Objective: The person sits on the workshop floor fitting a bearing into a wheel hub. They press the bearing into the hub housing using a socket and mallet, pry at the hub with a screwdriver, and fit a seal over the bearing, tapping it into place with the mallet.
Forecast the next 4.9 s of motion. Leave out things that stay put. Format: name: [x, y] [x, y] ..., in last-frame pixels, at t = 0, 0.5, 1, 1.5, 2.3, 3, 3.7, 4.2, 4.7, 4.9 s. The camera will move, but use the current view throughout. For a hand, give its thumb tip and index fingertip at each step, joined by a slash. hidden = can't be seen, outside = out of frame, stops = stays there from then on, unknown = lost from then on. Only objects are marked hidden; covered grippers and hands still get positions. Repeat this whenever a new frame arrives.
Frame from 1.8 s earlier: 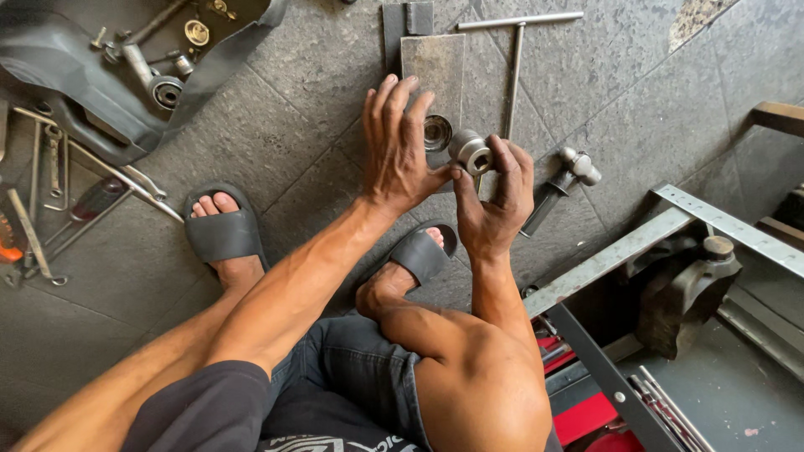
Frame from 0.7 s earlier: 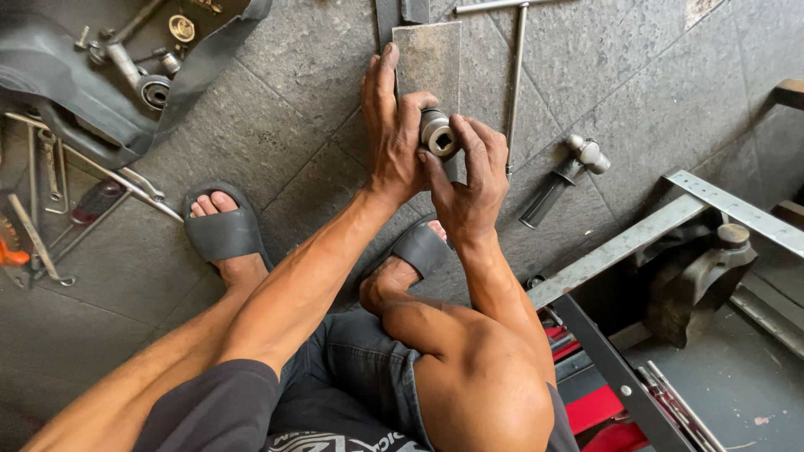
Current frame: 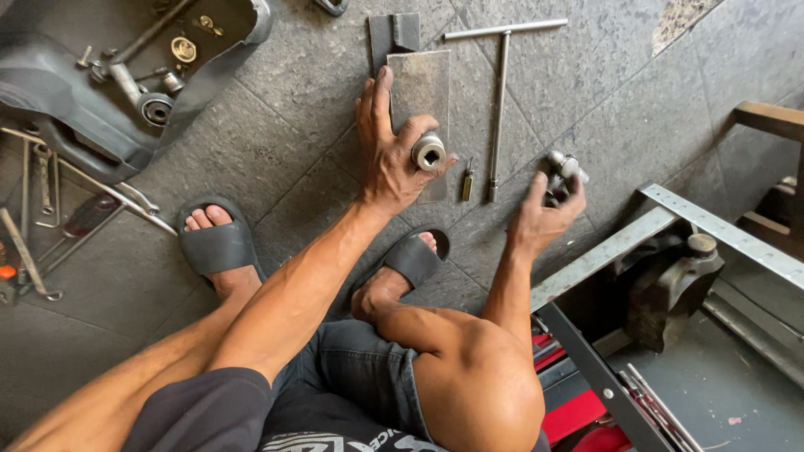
large steel socket: [428, 153] [431, 151] [432, 146] [436, 137] [502, 144] [468, 133] stops
ball-peen hammer with black handle: [559, 182] [534, 200] [497, 186] [568, 149] [550, 168] [536, 182] stops
left hand: [477, 149]/[442, 102] [472, 147]/[441, 107] [466, 141]/[435, 109] [493, 134]/[458, 84] [481, 143]/[442, 100] [409, 144]/[407, 105] [392, 151]/[400, 121] [400, 170]/[423, 118] [418, 171]/[420, 125] [420, 176]/[421, 118]
right hand: [531, 162]/[573, 157] [512, 204]/[512, 211] [483, 221]/[491, 206] [543, 154]/[566, 158] [494, 150]/[515, 121] [441, 166]/[475, 117] [410, 180]/[444, 124] [429, 186]/[455, 140] [466, 195]/[486, 166] [461, 195]/[482, 164]

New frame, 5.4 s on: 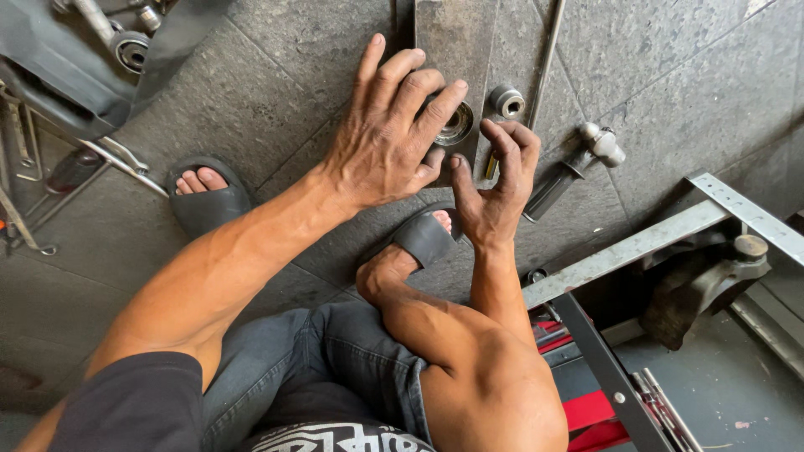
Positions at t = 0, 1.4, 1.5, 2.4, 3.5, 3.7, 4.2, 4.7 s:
thin steel outer ring: [451, 122] [443, 50] [447, 57] stops
small round steel bearing: [450, 122] [437, 142] [435, 151] stops
left hand: [436, 151]/[454, 88] [444, 81]/[440, 8] [449, 88]/[449, 9] [458, 91]/[462, 1] [366, 178]/[364, 167] [361, 183]/[350, 180] [371, 200]/[361, 195] [376, 174]/[371, 171]
right hand: [458, 161]/[486, 124] [419, 158]/[457, 110] [430, 171]/[476, 123] [543, 144]/[580, 126] [528, 123]/[557, 104] [525, 142]/[552, 125] [527, 120]/[549, 102] [474, 178]/[486, 168]

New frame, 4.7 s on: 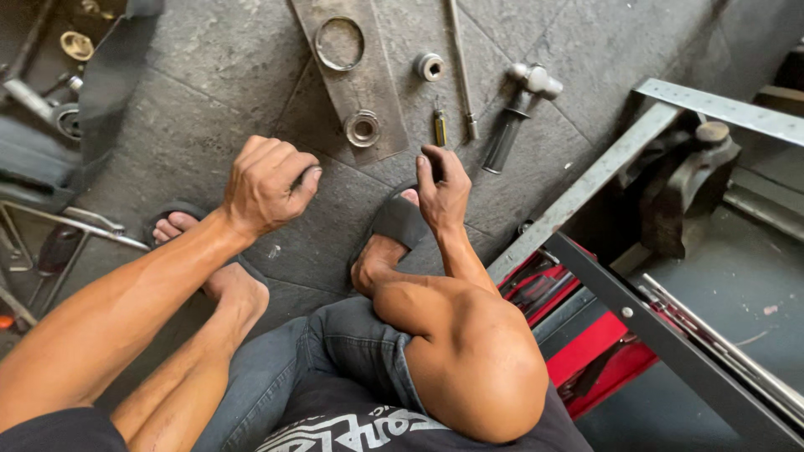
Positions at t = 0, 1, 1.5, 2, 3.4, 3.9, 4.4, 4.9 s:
large steel socket: [430, 67] [362, 37] [360, 46] [350, 49] [336, 30] [318, 61] [335, 58] [337, 57]
ball-peen hammer with black handle: [519, 109] [519, 109] [519, 109] [524, 97] [496, 96] [506, 157] [492, 151] [496, 142]
left hand: [320, 166]/[313, 164] [353, 61]/outside [386, 64]/outside [374, 63]/[341, 2] [361, 51]/outside [345, 81]/[307, 19] [359, 72]/[326, 13] [361, 67]/[332, 12]
right hand: [422, 148]/[429, 135] [354, 63]/outside [466, 65]/[514, 20] [499, 92]/[502, 101] [477, 124]/[476, 133] [492, 162]/[488, 172] [477, 165]/[475, 174] [478, 164]/[477, 168]

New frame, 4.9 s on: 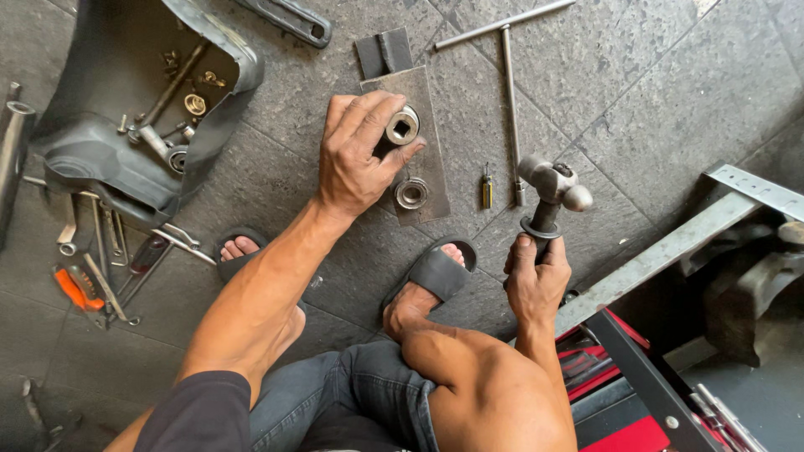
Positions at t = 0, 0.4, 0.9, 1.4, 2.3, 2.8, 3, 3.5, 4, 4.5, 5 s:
large steel socket: [402, 127] [405, 122] [407, 118] [368, 119] [379, 142] [389, 130] [392, 130] [392, 131] [392, 130] [401, 124] [404, 119]
ball-peen hammer with black handle: [545, 216] [500, 193] [455, 156] [582, 163] [581, 177] [581, 177] [581, 177] [581, 177] [584, 177] [579, 175] [471, 179]
left hand: [420, 143]/[401, 100] [420, 139]/[400, 94] [425, 133]/[404, 90] [388, 141]/[368, 93] [399, 160]/[370, 114] [409, 150]/[379, 102] [413, 148]/[384, 101] [414, 148]/[386, 103] [415, 146]/[388, 101] [419, 138]/[394, 99] [425, 132]/[399, 90]
right hand: [524, 235]/[523, 238] [484, 222]/[489, 207] [457, 195]/[471, 184] [563, 159]/[601, 144] [408, 158]/[417, 96] [424, 165]/[456, 111] [454, 184]/[486, 145] [502, 207]/[527, 187] [557, 185]/[588, 179] [550, 185]/[555, 182] [459, 212]/[469, 191]

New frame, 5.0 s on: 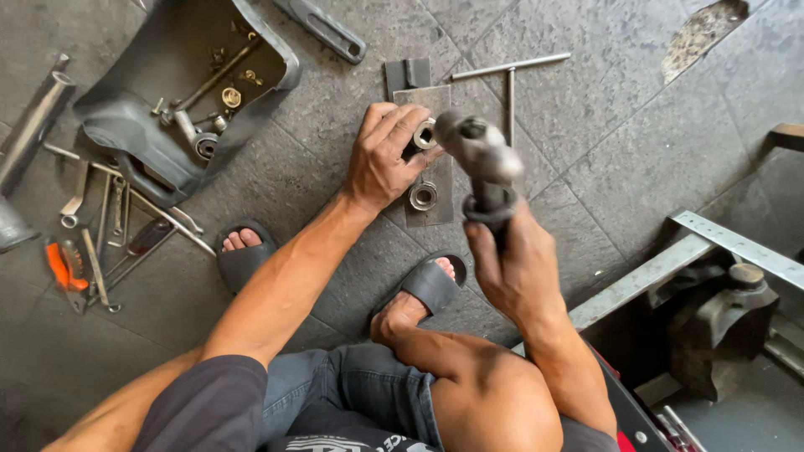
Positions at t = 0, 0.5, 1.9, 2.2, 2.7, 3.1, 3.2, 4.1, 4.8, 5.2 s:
large steel socket: [425, 134] [429, 130] [383, 133] [389, 140] [406, 141] [416, 139] [417, 139] [428, 140] [433, 134] [433, 132]
ball-peen hammer with black handle: [487, 182] [489, 166] [561, 211] [561, 211] [561, 211] [561, 211] [561, 211] [568, 205] [487, 153] [471, 156]
left hand: [441, 148]/[425, 108] [447, 145]/[427, 103] [394, 145]/[380, 112] [403, 154]/[385, 118] [425, 159]/[401, 117] [434, 158]/[412, 113] [435, 158]/[413, 114] [446, 157]/[426, 115] [459, 147]/[432, 102] [462, 142]/[434, 99]
right hand: [472, 211]/[483, 194] [481, 197]/[490, 196] [413, 164]/[444, 118] [412, 165]/[440, 117] [414, 167]/[437, 121] [414, 170]/[436, 126] [414, 170]/[436, 126] [543, 198]/[559, 205] [468, 183]/[479, 174] [461, 191]/[475, 186]

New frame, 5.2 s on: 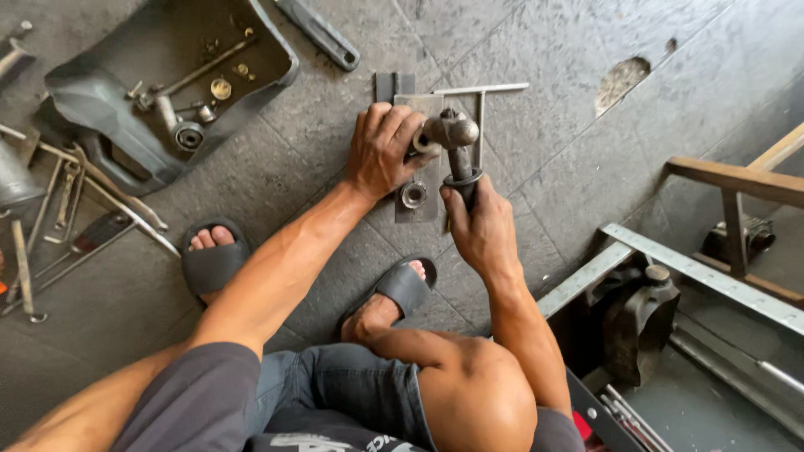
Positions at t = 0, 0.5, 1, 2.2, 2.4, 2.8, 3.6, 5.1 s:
large steel socket: [423, 139] [396, 140] [396, 149] [399, 157] [399, 158] [401, 158] [395, 143] [403, 158]
ball-peen hammer with black handle: [459, 161] [498, 219] [496, 228] [481, 231] [482, 232] [448, 223] [512, 208] [524, 229]
left hand: [449, 150]/[426, 110] [416, 151]/[401, 120] [411, 167]/[392, 129] [414, 175]/[395, 135] [417, 177]/[397, 136] [415, 174]/[398, 136] [407, 158]/[395, 121] [417, 181]/[403, 139]
right hand: [448, 192]/[458, 189] [478, 234]/[480, 235] [479, 241]/[479, 244] [466, 247]/[469, 245] [467, 249]/[471, 242] [444, 249]/[458, 206] [493, 216]/[500, 216] [513, 235]/[537, 229]

